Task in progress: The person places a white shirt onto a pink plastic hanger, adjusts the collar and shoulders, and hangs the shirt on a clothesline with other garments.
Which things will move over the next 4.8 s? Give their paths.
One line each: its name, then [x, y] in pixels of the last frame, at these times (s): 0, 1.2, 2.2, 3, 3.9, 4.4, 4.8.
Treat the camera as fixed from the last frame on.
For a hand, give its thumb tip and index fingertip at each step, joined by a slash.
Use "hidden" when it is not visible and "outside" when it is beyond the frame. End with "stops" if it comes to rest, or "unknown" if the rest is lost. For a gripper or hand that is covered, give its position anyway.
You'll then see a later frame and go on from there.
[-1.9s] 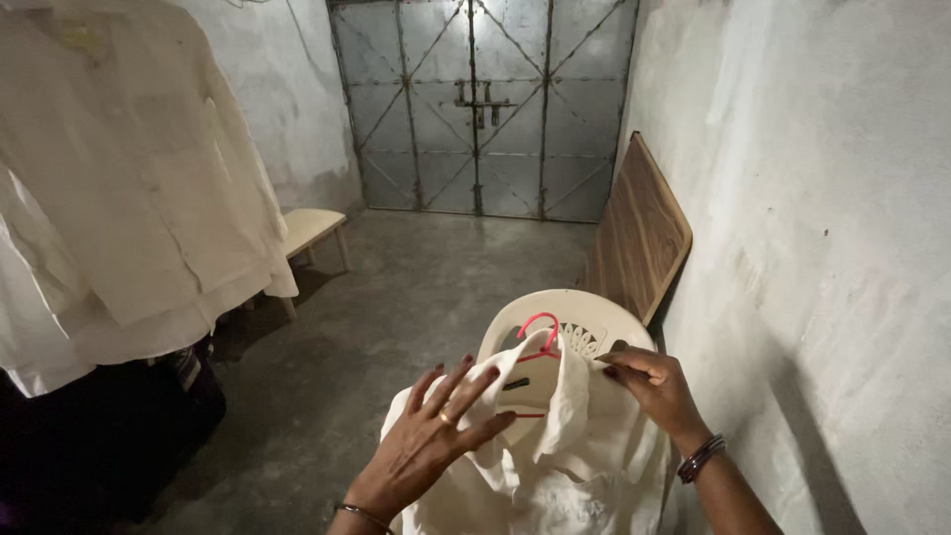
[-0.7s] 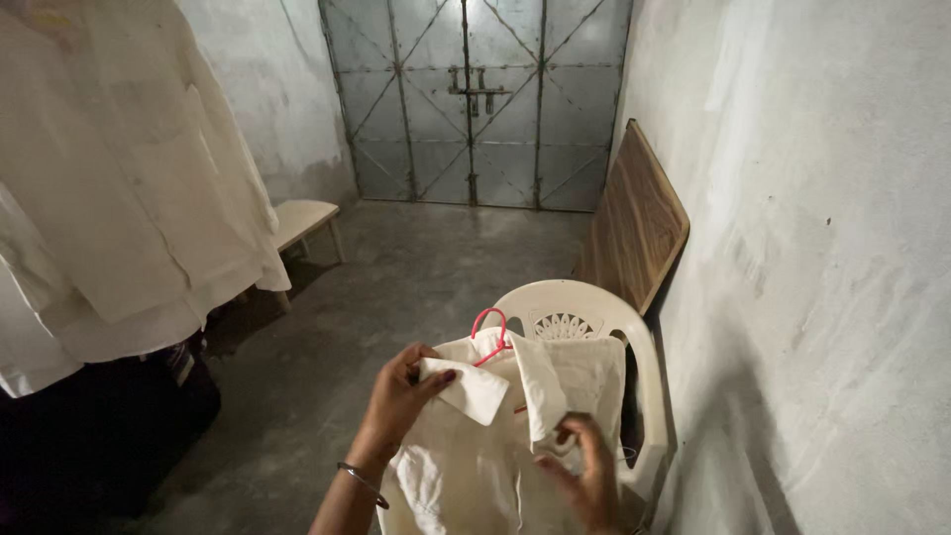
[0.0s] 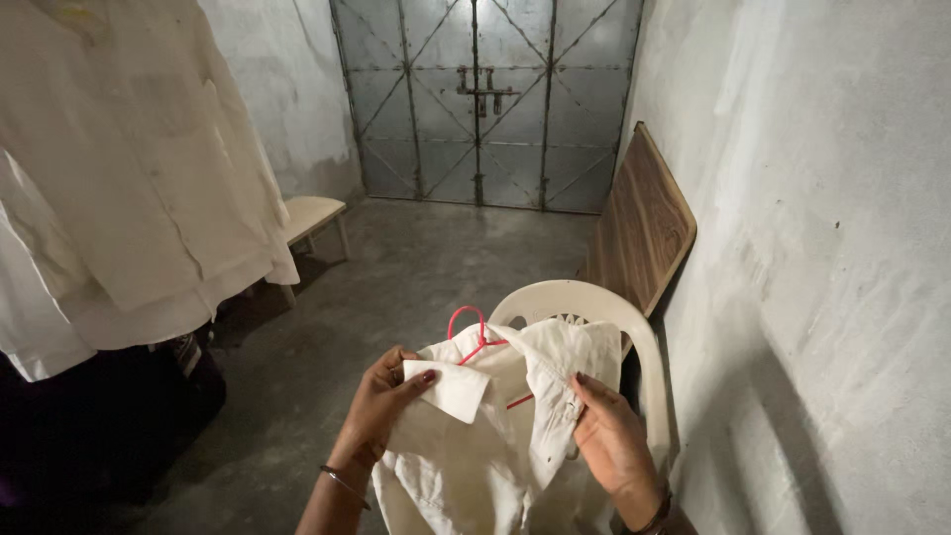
white collared shirt: [490, 443] [502, 432] [498, 429] [510, 436] [501, 435] [499, 457] [523, 480]
pink plastic hanger: [481, 342] [479, 331] [478, 325] [505, 337] [502, 329] [490, 353] [531, 374]
left hand: [431, 372]/[425, 373] [433, 364]/[429, 365] [429, 362]/[427, 359] [453, 368]/[448, 365] [453, 367]/[449, 361] [455, 406]/[480, 396] [516, 439]/[509, 412]
right hand: [587, 384]/[569, 377] [559, 394]/[547, 397] [549, 421]/[545, 411] [532, 424]/[530, 412] [527, 454]/[524, 443] [542, 426]/[548, 428] [527, 424]/[533, 412]

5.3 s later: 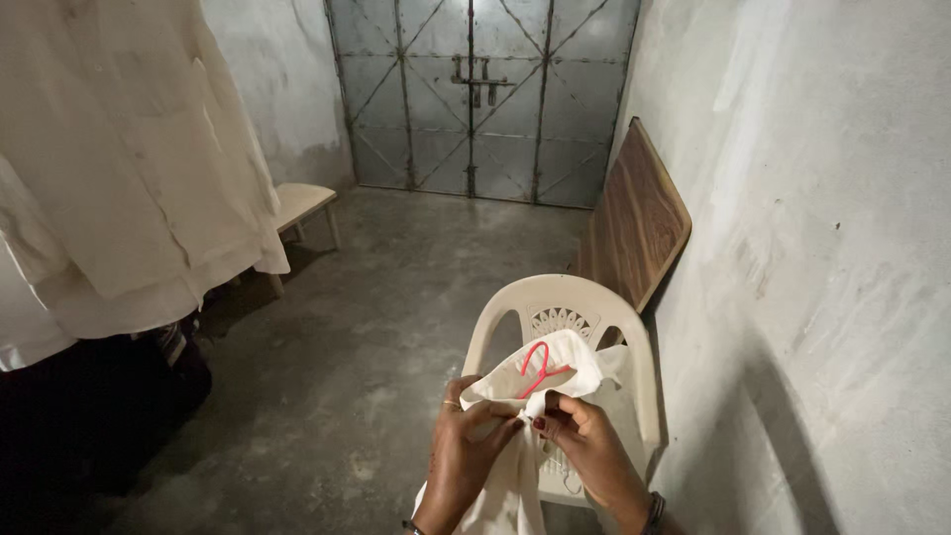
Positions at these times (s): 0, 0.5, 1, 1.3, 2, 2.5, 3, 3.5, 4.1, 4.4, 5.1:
white collared shirt: [517, 476] [520, 472] [524, 475] [522, 479] [530, 483] [536, 484] [539, 487] [535, 483] [536, 485] [529, 482] [518, 456]
left hand: [518, 423]/[510, 406] [519, 420]/[509, 407] [520, 426]/[512, 410] [521, 429]/[512, 419] [523, 444]/[520, 414] [514, 430]/[536, 401] [527, 443]/[525, 409] [523, 429]/[526, 408] [528, 435]/[528, 411] [522, 424]/[518, 405] [503, 417]/[503, 391]
right hand: [540, 419]/[529, 410] [541, 419]/[537, 409] [539, 423]/[544, 408] [536, 433]/[536, 414] [538, 438]/[532, 421] [541, 444]/[525, 425] [540, 434]/[531, 415] [549, 432]/[537, 408] [547, 434]/[535, 411] [538, 427]/[530, 408] [560, 443]/[550, 427]

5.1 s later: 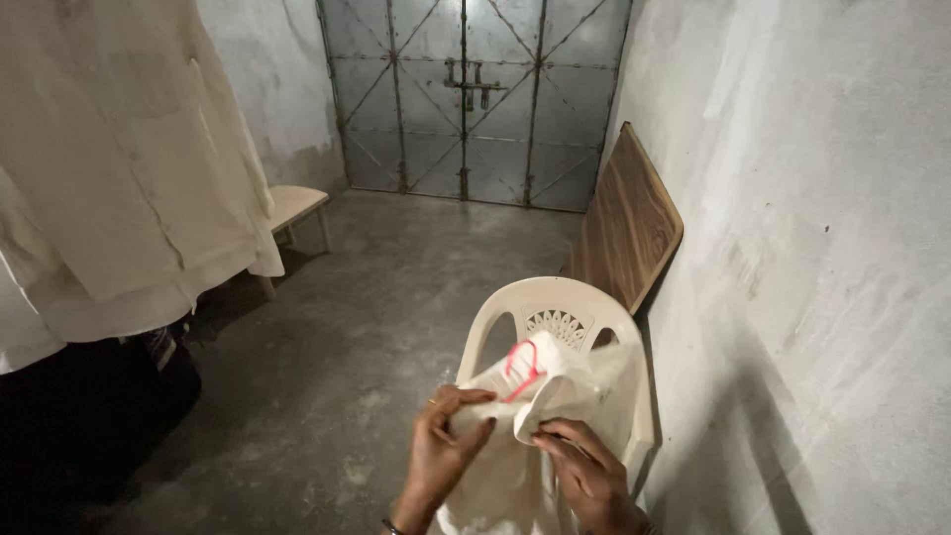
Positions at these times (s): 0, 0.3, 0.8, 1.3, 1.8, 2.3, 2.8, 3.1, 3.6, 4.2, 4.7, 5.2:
white collared shirt: [508, 464] [516, 464] [502, 465] [503, 455] [507, 461] [511, 476] [519, 485] stops
pink plastic hanger: [530, 374] [519, 360] [522, 367] [500, 356] [502, 361] [516, 383] [516, 376] [523, 381] [528, 377] [536, 388] stops
left hand: [493, 424]/[493, 398] [482, 412]/[481, 391] [485, 416]/[485, 394] [465, 407]/[462, 388] [464, 412]/[461, 393] [471, 435]/[474, 408] [470, 430]/[482, 402] [479, 435]/[507, 408] [508, 439]/[499, 428] [511, 436]/[504, 428] stops
right hand: [550, 448]/[540, 433] [564, 455]/[558, 441] [524, 458]/[548, 430] [560, 432]/[552, 419] [555, 419]/[559, 429] [534, 434]/[532, 413] [523, 442]/[524, 427] [524, 436]/[528, 428] [527, 433]/[525, 431] [535, 433]/[531, 422] [535, 431]/[536, 431] [534, 437]/[528, 435]

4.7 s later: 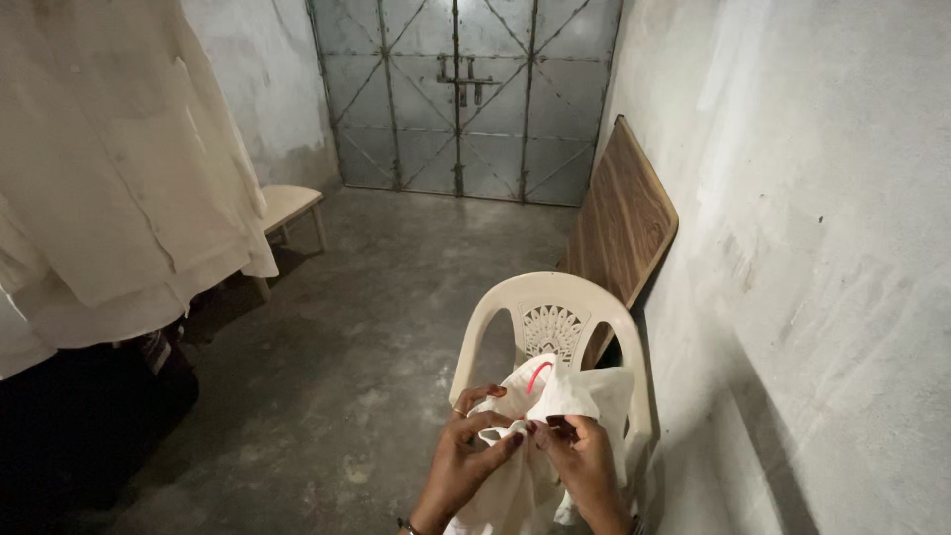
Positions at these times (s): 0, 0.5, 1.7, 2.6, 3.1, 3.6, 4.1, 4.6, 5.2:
white collared shirt: [520, 483] [517, 483] [527, 493] [540, 502] [540, 502] [543, 491] [541, 487] [542, 488] [536, 479]
pink plastic hanger: [538, 377] [536, 379] [541, 397] [530, 415] [528, 412] [509, 392] [508, 380] [511, 374] [507, 365]
left hand: [518, 441]/[516, 429] [517, 437]/[513, 430] [522, 451]/[520, 431] [535, 474]/[536, 416] [543, 460]/[546, 439] [541, 437]/[530, 420] [541, 427]/[532, 409] [541, 420]/[540, 395] [536, 419]/[531, 399]
right hand: [537, 428]/[538, 429] [536, 434]/[530, 432] [527, 457]/[527, 438] [545, 465]/[547, 464] [551, 456]/[543, 452] [548, 443]/[536, 422] [552, 431]/[541, 403] stops

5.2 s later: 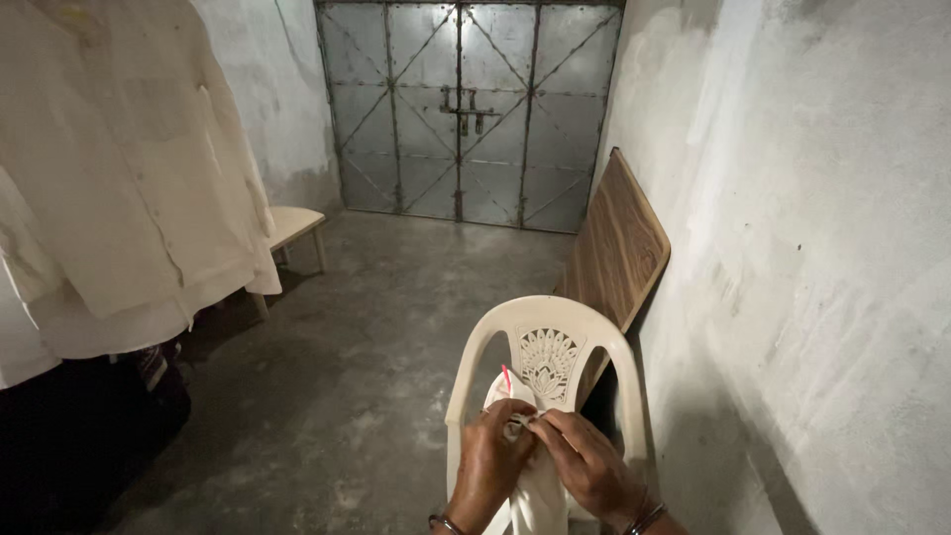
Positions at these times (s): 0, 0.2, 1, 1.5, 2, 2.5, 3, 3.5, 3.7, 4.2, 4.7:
white collared shirt: [535, 493] [532, 492] [523, 479] [504, 473] [502, 478] [504, 481] [500, 470] [497, 466] [495, 470] stops
pink plastic hanger: [507, 379] [506, 375] [500, 394] [518, 377] [528, 371] [533, 368] [510, 362] [486, 369] [481, 373] [464, 369] [476, 366]
left hand: [535, 433]/[530, 413] [531, 434]/[529, 409] [470, 464]/[501, 440] [449, 452]/[445, 380] [456, 412]/[445, 388] [434, 409]/[436, 399] [410, 399]/[405, 390] [413, 408]/[407, 402] [419, 410]/[409, 402] [403, 409]/[399, 399] [401, 402]/[403, 389]
right hand: [550, 442]/[536, 417] [555, 455]/[536, 430] [536, 404]/[528, 372] [568, 390]/[558, 371] [583, 391]/[572, 371] [587, 386]/[577, 367] [579, 382]/[567, 360] [588, 388]/[576, 372] [589, 392]/[573, 371] [602, 376]/[591, 341] [561, 379]/[549, 362]

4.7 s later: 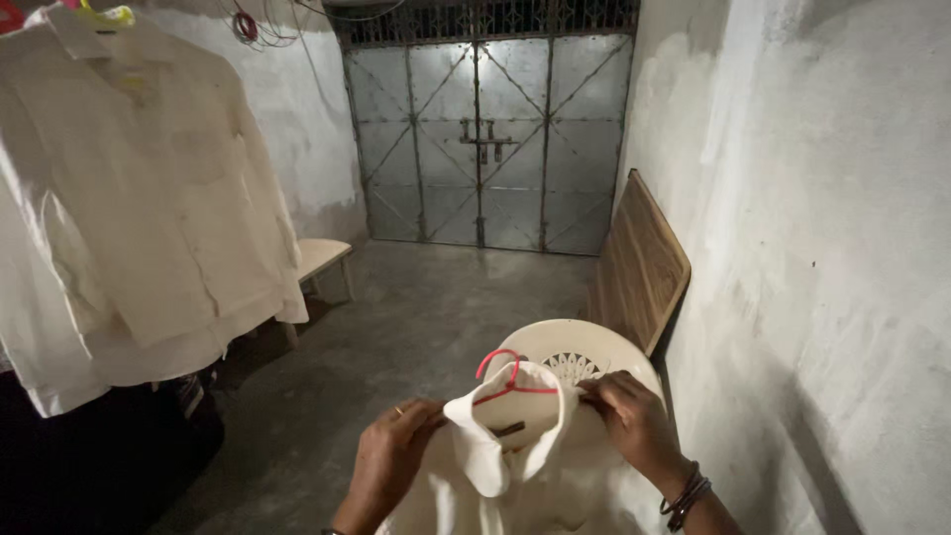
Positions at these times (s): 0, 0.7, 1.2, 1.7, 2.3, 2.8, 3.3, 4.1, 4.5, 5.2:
white collared shirt: [528, 490] [543, 461] [539, 464] [548, 471] [548, 482] [512, 463] [514, 457] [548, 436] [554, 436] [531, 431]
pink plastic hanger: [511, 385] [566, 338] [572, 348] [566, 365] [546, 362] [497, 345] [498, 338] [554, 301] [576, 294] [540, 300]
left hand: [440, 419]/[441, 406] [426, 425]/[406, 405] [395, 391]/[400, 386] [414, 410]/[415, 407] [445, 399]/[449, 385] [401, 389]/[402, 374] [404, 380]/[407, 366] [401, 402]/[406, 385] [404, 423]/[407, 395] [419, 375]/[415, 362]
right hand: [596, 399]/[583, 382] [661, 372]/[640, 351] [667, 373]/[646, 351] [650, 384]/[636, 368] [637, 385]/[620, 367] [659, 368]/[653, 361] [648, 362]/[639, 341] [656, 312]/[651, 299] [676, 306]/[670, 295] [644, 308]/[636, 296]

